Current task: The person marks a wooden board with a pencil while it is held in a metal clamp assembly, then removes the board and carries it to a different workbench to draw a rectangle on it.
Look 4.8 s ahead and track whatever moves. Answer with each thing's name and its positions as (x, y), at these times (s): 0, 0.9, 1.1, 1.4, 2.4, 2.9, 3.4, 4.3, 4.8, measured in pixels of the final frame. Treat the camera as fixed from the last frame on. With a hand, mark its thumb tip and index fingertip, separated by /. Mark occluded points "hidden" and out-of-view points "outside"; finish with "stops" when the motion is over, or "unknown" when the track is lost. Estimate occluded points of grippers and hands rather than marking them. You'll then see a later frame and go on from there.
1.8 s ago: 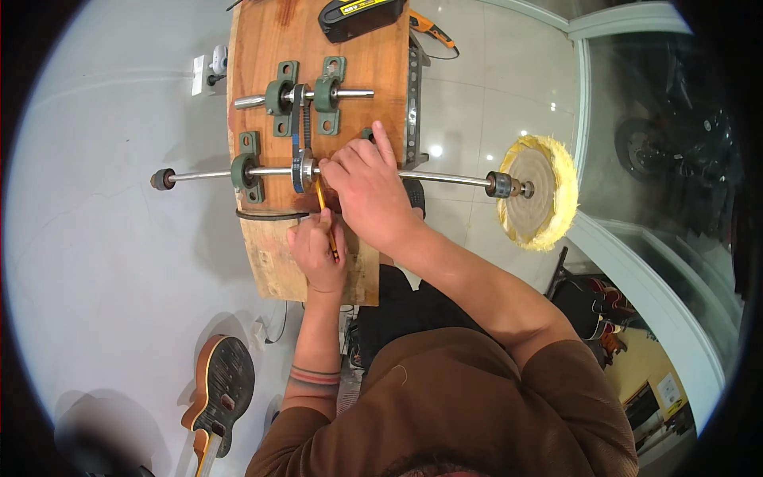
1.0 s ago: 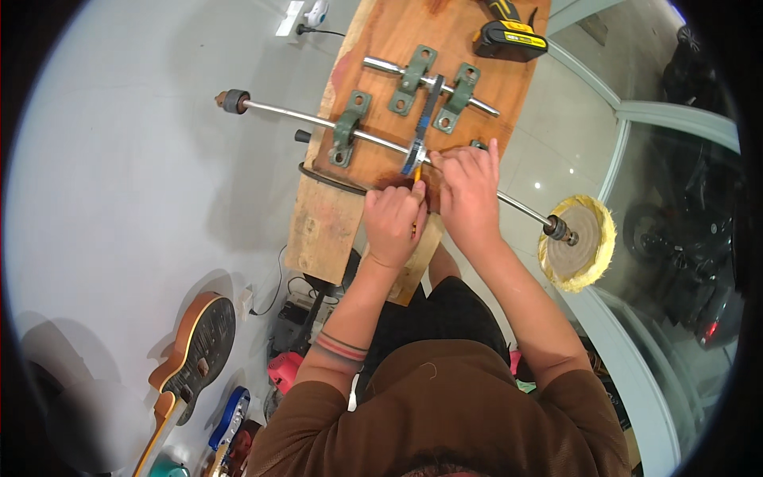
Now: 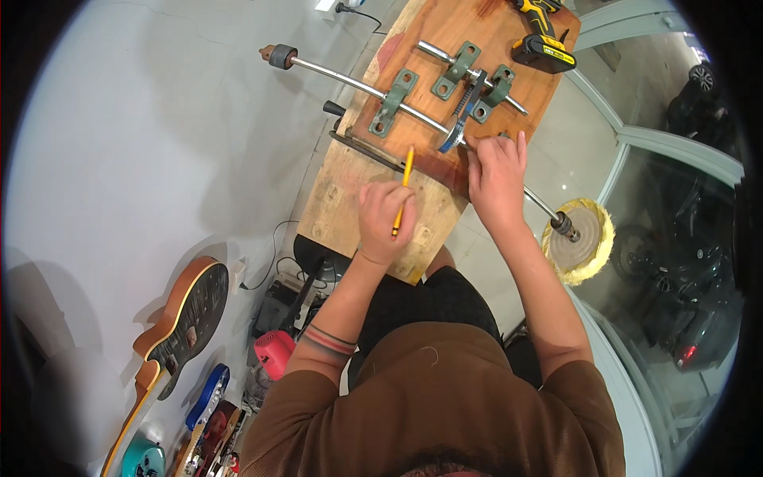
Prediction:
yellow pencil: (403, 191) (394, 166) (387, 159) (396, 154) (414, 135) (401, 145) (394, 168) (410, 163) (396, 164)
long steel shaft with bearings and yellow buffing wheel: (444, 131) (463, 100) (464, 97) (470, 89) (558, 153) (559, 153) (560, 154) (559, 154) (479, 94)
left hand: (412, 199)/(411, 191) (406, 160)/(414, 154) (409, 146)/(411, 146) (419, 143)/(415, 140) (438, 120)/(428, 121) (429, 131)/(417, 131) (418, 151)/(411, 151) (433, 146)/(422, 149) (420, 150)/(411, 151)
right hand: (474, 154)/(473, 143) (476, 121)/(488, 121) (478, 118)/(489, 114) (485, 111)/(494, 107) (491, 105)/(500, 100) stops

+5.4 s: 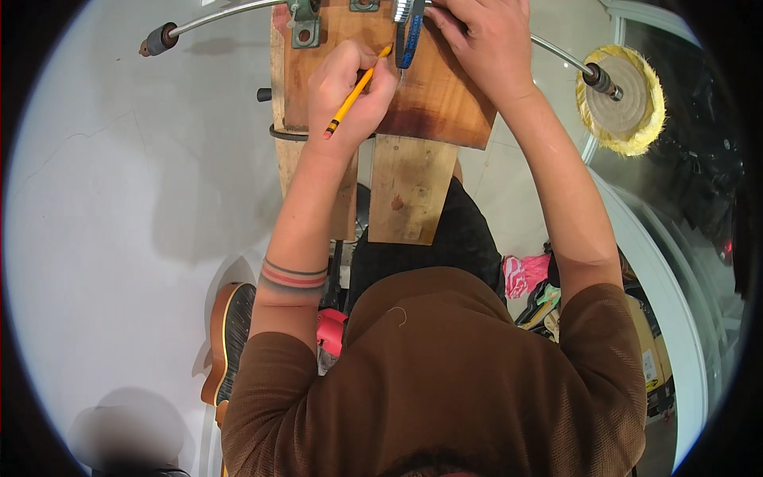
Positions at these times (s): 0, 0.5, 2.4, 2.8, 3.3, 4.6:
yellow pencil: (359, 89) (360, 129) (474, 258) (500, 258) (510, 254) (466, 53)
long steel shaft with bearings and yellow buffing wheel: (411, 4) outside (427, 5) (427, 5) (427, 5) (414, 15)
left hand: (381, 65)/(366, 72) (384, 102)/(372, 109) (478, 268)/(474, 266) (507, 264)/(508, 264) (516, 256)/(514, 256) (477, 23)/(463, 62)
right hand: (436, 12)/(453, 6) (441, 13)/(448, 1) (536, 188)/(522, 181) (572, 147)/(558, 141) outside unknown

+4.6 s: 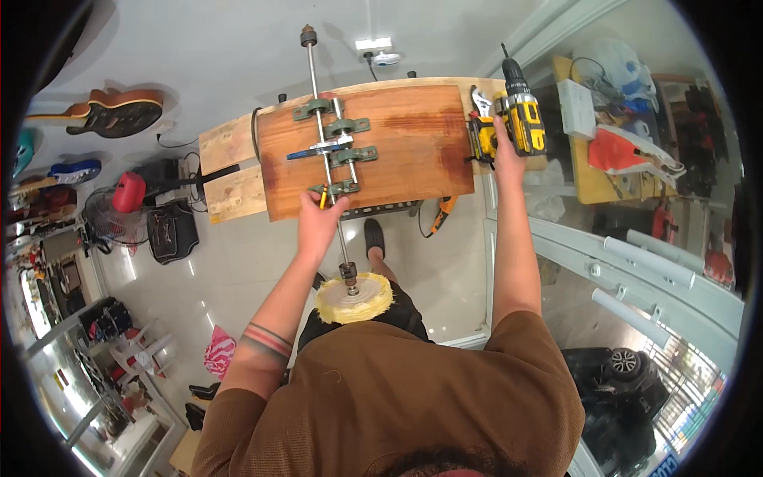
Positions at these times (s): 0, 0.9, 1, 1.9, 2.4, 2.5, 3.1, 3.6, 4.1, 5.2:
yellow pencil: (323, 198) (287, 224) (283, 223) (245, 217) (236, 219) (238, 220) (246, 217) (255, 174) (234, 177) (247, 209)
long steel shaft with bearings and yellow buffing wheel: (327, 161) (286, 174) (282, 174) (245, 175) (227, 186) (226, 187) (215, 184) stops
short steel shaft with two green bearings: (346, 141) (346, 141) (346, 141) (303, 155) (280, 161) (279, 162) (268, 167) (271, 162) (242, 165) (235, 165)
yellow and black cordless drill: (510, 119) (507, 119) (506, 118) (409, 156) (422, 174) (424, 175) (489, 145) (508, 107) (506, 109) (495, 118)
left hand: (343, 197)/(318, 199) (293, 214)/(299, 228) (289, 213)/(296, 227) (251, 207)/(253, 218) (240, 210)/(243, 220) (241, 211)/(244, 219) (251, 206)/(237, 197) (269, 177)/(253, 167) (246, 166)/(233, 171) (257, 203)/(240, 199)
right hand: (496, 117)/(504, 112) (494, 120)/(501, 115) (494, 120)/(500, 115) (406, 169)/(414, 155) (419, 186)/(428, 174) (422, 187)/(432, 175) (477, 158)/(490, 151) (497, 106)/(501, 106) (510, 103)/(499, 114) (488, 131)/(507, 135)

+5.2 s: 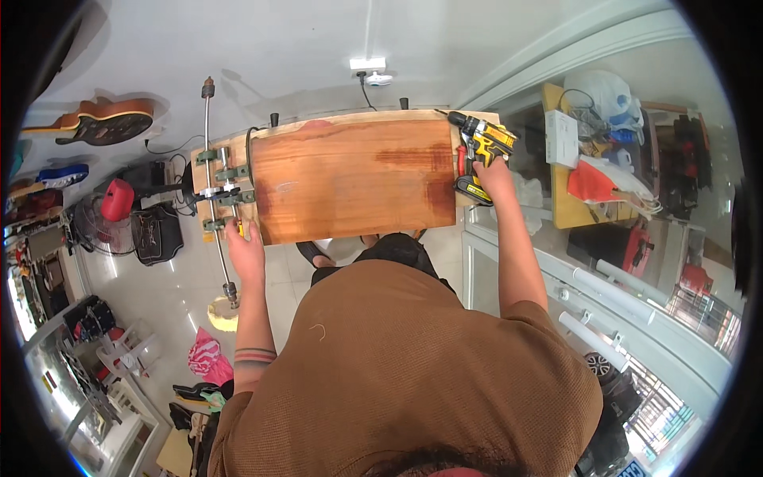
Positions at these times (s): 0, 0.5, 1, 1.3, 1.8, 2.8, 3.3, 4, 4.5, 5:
yellow pencil: (241, 228) (255, 233) (305, 256) (307, 258) (268, 274) (143, 446) (164, 468) (149, 400) (86, 355) (68, 338)
reddish-brown wooden board: (355, 178) (355, 178) (350, 177) (345, 182) (310, 195) (146, 385) (121, 341) (87, 338) (74, 321) (59, 313)
left hand: (251, 223)/(234, 218) (266, 229)/(251, 228) (306, 229)/(316, 235) (309, 232)/(314, 239) (264, 249)/(269, 259) (134, 442)/(143, 437) (159, 468)/(153, 462) (143, 395)/(144, 392) (80, 348)/(81, 343) (63, 334)/(63, 329)
right hand: (474, 161)/(492, 164) (475, 162)/(499, 161) (353, 130)/(360, 118) (325, 131)/(340, 120) (288, 139)/(308, 135) (125, 329)/(123, 301) (113, 358)/(108, 326) (67, 321)/(72, 318) (60, 301)/(66, 299) (48, 293)/(53, 293)

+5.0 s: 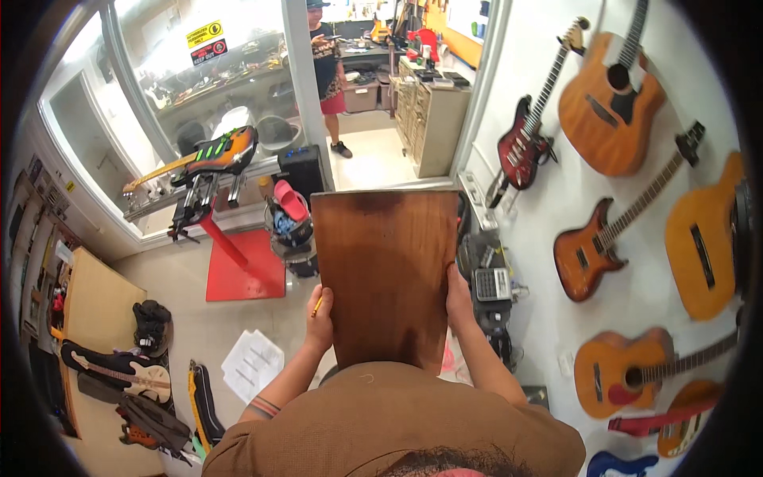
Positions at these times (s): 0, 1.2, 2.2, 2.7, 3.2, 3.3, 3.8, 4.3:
yellow pencil: (317, 306) (346, 92) (352, 47) (332, 46) (297, 64) (292, 63) (298, 50) (301, 48)
reddish-brown wooden board: (386, 280) (377, 89) (370, 42) (350, 40) (306, 62) (300, 62) (296, 54) (301, 55)
brown piece of sandpaper: hidden hidden hidden hidden (308, 55) (308, 55) (306, 61) (291, 51)
left hand: (328, 287)/(340, 283) (351, 85)/(353, 90) (355, 45)/(355, 48) (332, 42)/(334, 44) (296, 61)/(297, 65) (292, 61)/(293, 65) (297, 49)/(296, 52) (300, 48)/(299, 52)
right hand: (456, 266)/(438, 263) (412, 97)/(405, 106) (405, 113)/(408, 117) (377, 56)/(374, 56) (341, 66)/(341, 64) (328, 63)/(327, 59) (309, 64)/(306, 57) (293, 53)/(293, 51)

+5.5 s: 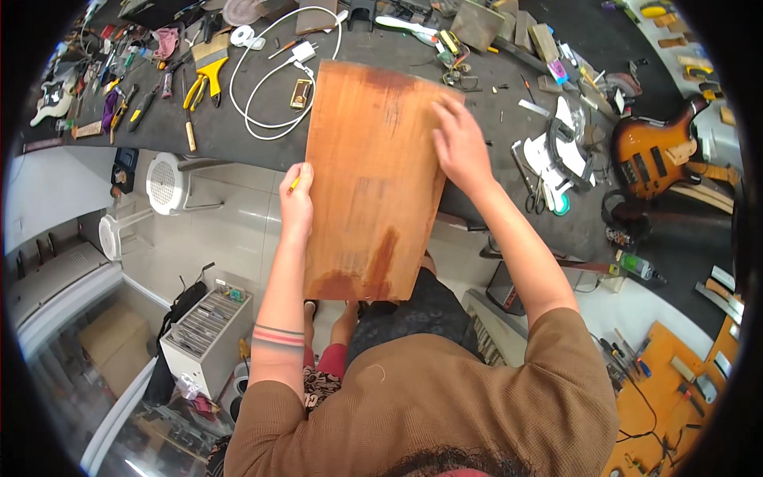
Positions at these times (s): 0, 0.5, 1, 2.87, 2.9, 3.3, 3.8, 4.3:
yellow pencil: (294, 182) (297, 186) (293, 210) (374, 109) (374, 110) (373, 117) (366, 137) (363, 157)
reddish-brown wooden board: (376, 181) (375, 185) (374, 177) (387, 151) stops
left hand: (307, 165)/(316, 169) (304, 175)/(302, 170) (312, 207)/(299, 198) (396, 97)/(389, 96) (397, 96)/(389, 96) (392, 100)/(385, 99) (386, 118)/(377, 118) (382, 137)/(374, 135)
right hand: (438, 132)/(440, 103) (410, 120)/(418, 91) (435, 130)/(435, 102) unknown

